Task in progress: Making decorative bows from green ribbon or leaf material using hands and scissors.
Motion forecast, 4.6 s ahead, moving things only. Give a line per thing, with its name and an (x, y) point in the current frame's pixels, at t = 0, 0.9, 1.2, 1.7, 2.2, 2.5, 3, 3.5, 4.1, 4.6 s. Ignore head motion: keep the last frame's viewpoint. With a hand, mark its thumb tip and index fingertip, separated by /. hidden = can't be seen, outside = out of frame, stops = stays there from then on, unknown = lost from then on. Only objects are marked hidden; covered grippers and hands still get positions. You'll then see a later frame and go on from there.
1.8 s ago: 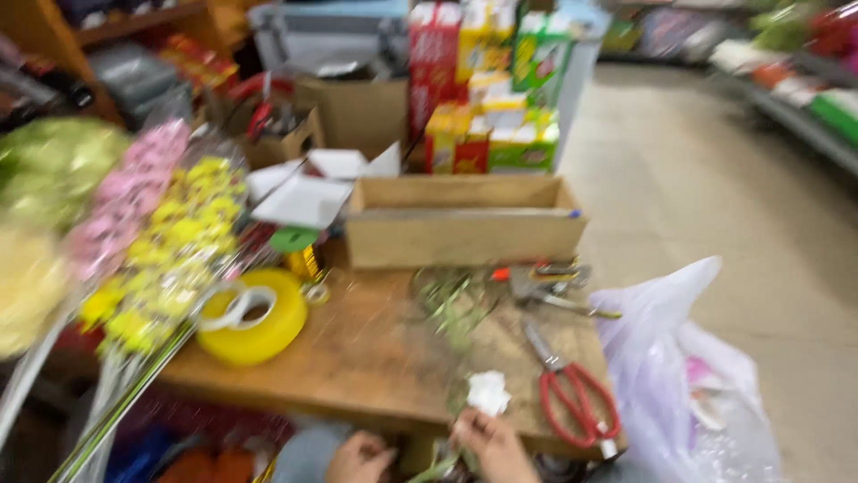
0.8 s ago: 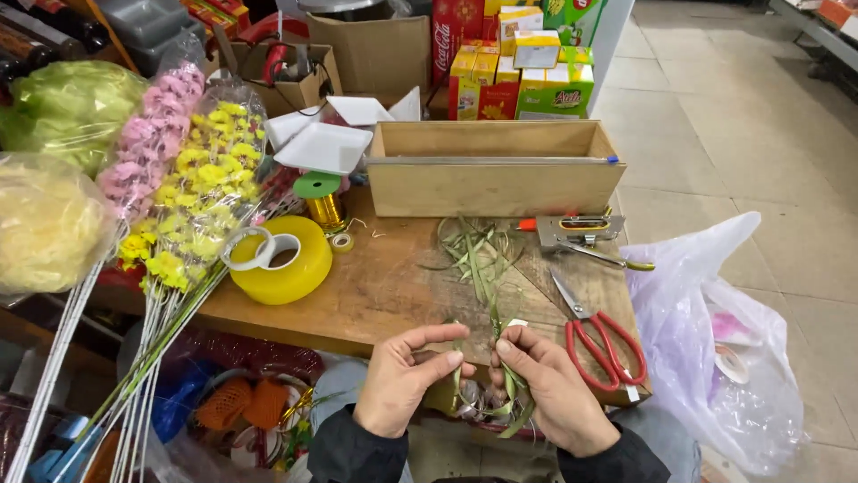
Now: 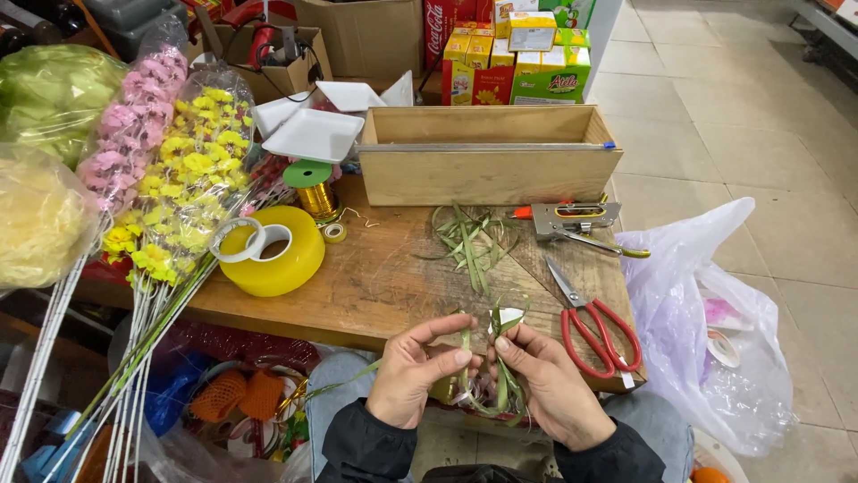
green satin ribbon bow: (499, 360) (488, 360) (490, 358) (490, 350) (525, 355) (563, 340) (550, 322) (541, 322) (594, 312) (607, 315)
left hand: (468, 356)/(468, 321) (482, 368)/(478, 320) (486, 366)/(483, 317) (482, 368)/(476, 320) (465, 341)/(465, 306) (463, 362)/(477, 339) (478, 323)/(490, 322) (486, 338)/(492, 303) (484, 353)/(495, 341) (486, 379)/(496, 364)
right hand: (498, 342)/(498, 350) (487, 348)/(485, 350) (487, 346)/(485, 348) (488, 347)/(483, 340) (507, 348)/(511, 347) (550, 334)/(553, 336) (541, 318)/(543, 317) (532, 320)/(534, 320) (582, 304)/(578, 294) (597, 308)/(597, 300)

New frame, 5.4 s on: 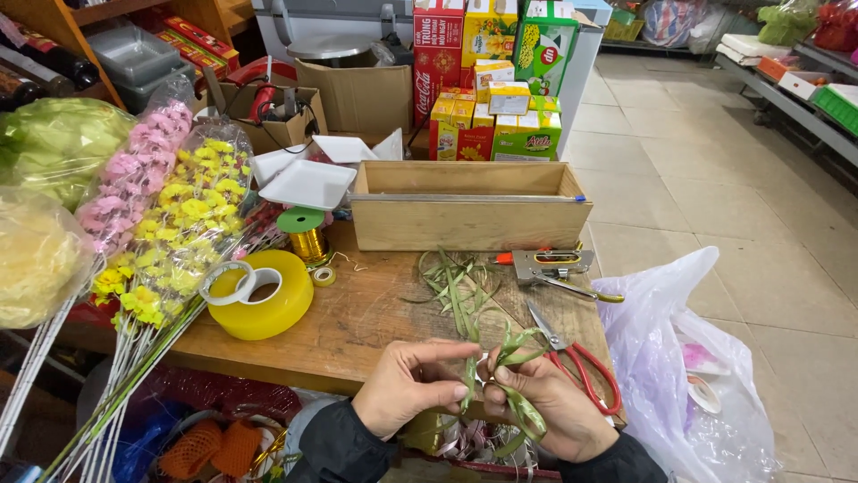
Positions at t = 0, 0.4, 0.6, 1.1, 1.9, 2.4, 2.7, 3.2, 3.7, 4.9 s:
green satin ribbon bow: (504, 376) (491, 378) (487, 378) (487, 369) (493, 363) (524, 346) (532, 354) (510, 376) (494, 386) (497, 379)
left hand: (468, 395)/(477, 352) (471, 390)/(474, 342) (471, 388)/(475, 342) (468, 384)/(481, 340) (465, 380)/(480, 338) (457, 385)/(467, 367) (407, 388)/(414, 383) (429, 366)/(417, 356) (465, 392)/(467, 353) (452, 394)/(468, 366)
right hand: (495, 369)/(488, 364) (481, 370)/(473, 373) (480, 369)/(473, 375) (481, 368)/(482, 364) (488, 360)/(482, 351) (518, 333)/(519, 336) (529, 343)/(527, 345) (494, 369)/(499, 364) (484, 375)/(477, 383) (513, 371)/(502, 366)

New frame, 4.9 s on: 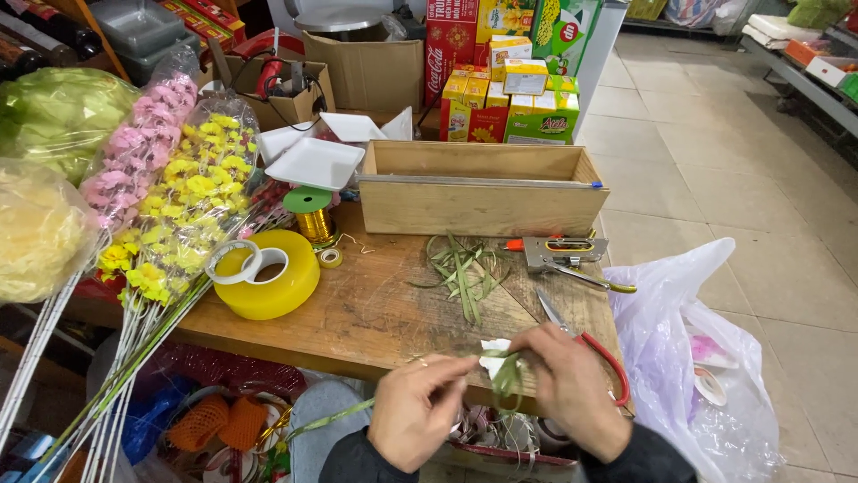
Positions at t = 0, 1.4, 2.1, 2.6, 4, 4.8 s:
green satin ribbon bow: (507, 368) (505, 354) (500, 348) (499, 350) (550, 357) (512, 365)
left hand: (461, 381)/(479, 354) (475, 364)/(487, 311) (488, 364)/(493, 306) (482, 366)/(500, 308) (455, 347)/(448, 341) (483, 378)/(487, 330)
right hand: (524, 360)/(513, 354) (491, 340)/(483, 336) (490, 334)/(481, 333) (489, 345)/(488, 336) (539, 344)/(538, 340) (500, 357)/(494, 353)

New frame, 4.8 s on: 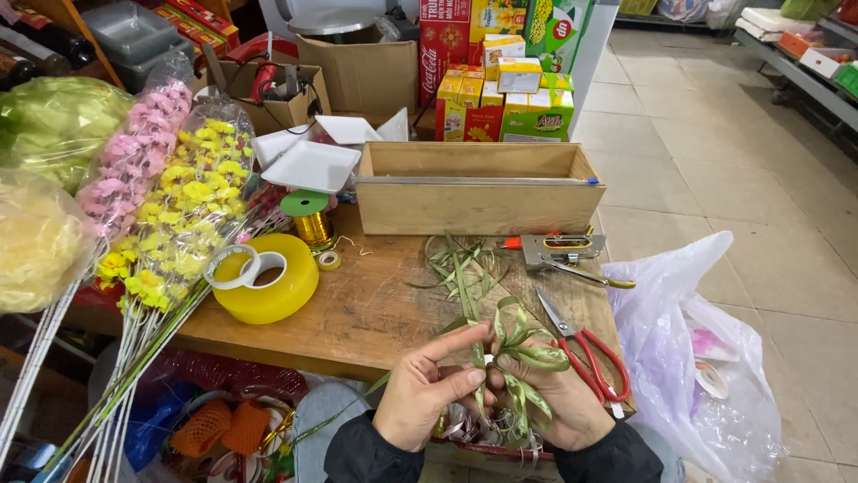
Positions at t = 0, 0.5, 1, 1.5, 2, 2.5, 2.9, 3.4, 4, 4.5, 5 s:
green satin ribbon bow: (512, 365) (506, 363) (509, 363) (552, 349) (671, 290) (591, 324) (552, 341) (513, 354) (509, 352) (500, 354) (524, 335)
left hand: (483, 379)/(486, 331) (483, 382)/(486, 330) (487, 377)/(491, 330) (465, 351)/(472, 324) (484, 355)/(502, 334) (448, 325)/(471, 311) (456, 368)/(470, 328) (476, 386)/(475, 316) (479, 388)/(481, 318) (465, 384)/(493, 330) (464, 386)/(480, 379)
right hand: (500, 357)/(493, 353) (492, 361)/(486, 354) (490, 358)/(489, 351) (551, 337)/(550, 321) (694, 288)/(670, 275) (568, 315)/(569, 308) (528, 338)/(531, 330) (494, 348)/(489, 336) (491, 347)/(485, 326) (483, 355)/(483, 341) (509, 328)/(510, 316)

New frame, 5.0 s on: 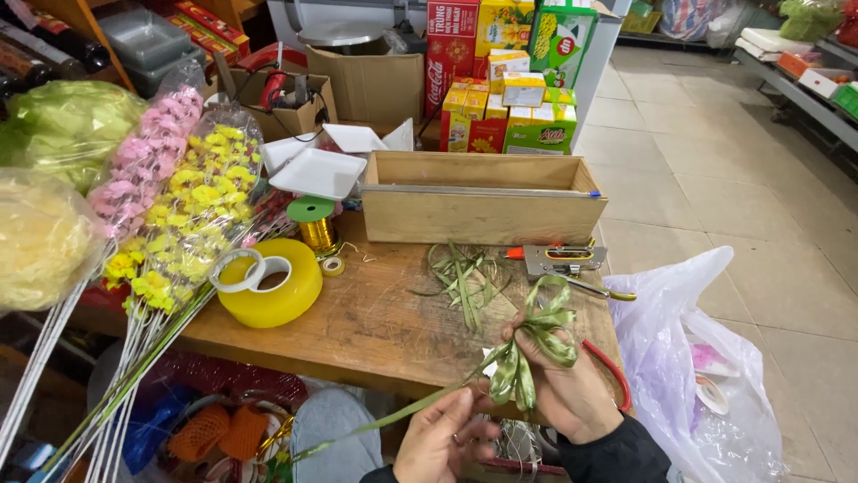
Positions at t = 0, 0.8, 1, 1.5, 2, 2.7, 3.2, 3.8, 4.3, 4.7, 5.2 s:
green satin ribbon bow: (531, 342) (575, 390) (567, 382) (523, 386) (537, 386) (523, 382) (514, 380) (510, 380) (506, 377) (584, 379) (615, 349)
left hand: (470, 393)/(486, 386) (397, 302)/(413, 278) (434, 330)/(437, 306) (386, 368)/(373, 373) (418, 336)/(406, 321) (469, 378)/(466, 335) (477, 390)/(476, 338) (482, 393)/(483, 343) (479, 392)/(491, 346) (461, 386)/(473, 362) (494, 330)/(488, 324)
right hand: (517, 335)/(518, 323) (561, 377)/(564, 375) (550, 373)/(555, 372) (506, 374)/(503, 375) (526, 368)/(528, 365) (507, 371)/(501, 368) (515, 359)/(489, 368) (493, 373)/(481, 371) (487, 376)/(483, 368) (563, 386)/(557, 370) (606, 347)/(602, 336)

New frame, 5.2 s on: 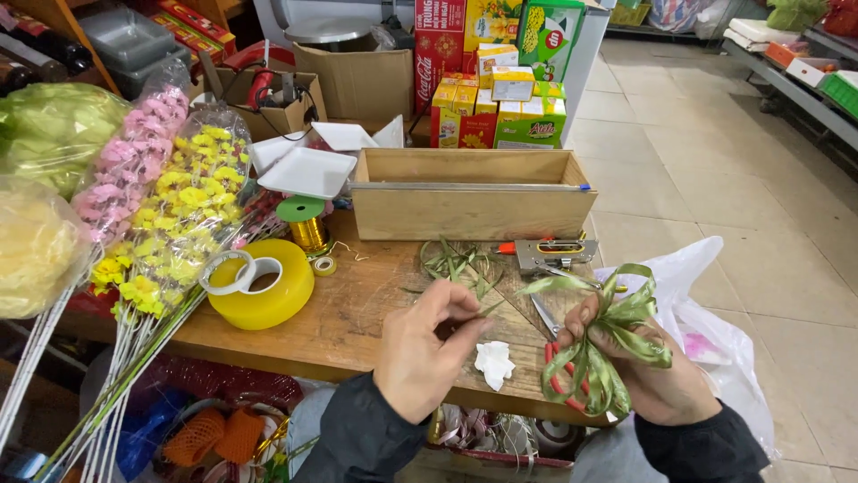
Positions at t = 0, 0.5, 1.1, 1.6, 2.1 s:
green satin ribbon bow: (599, 338) (672, 351) (571, 354) (503, 366) (500, 360)
left hand: (482, 323)/(477, 318) (468, 362)/(477, 337) (479, 352)/(493, 325) (468, 387)/(468, 337) (478, 390)/(473, 330)
right hand: (590, 336)/(587, 326) (651, 346)/(647, 342) (546, 342)/(547, 339) (486, 359)/(480, 352) (485, 351)/(481, 345)

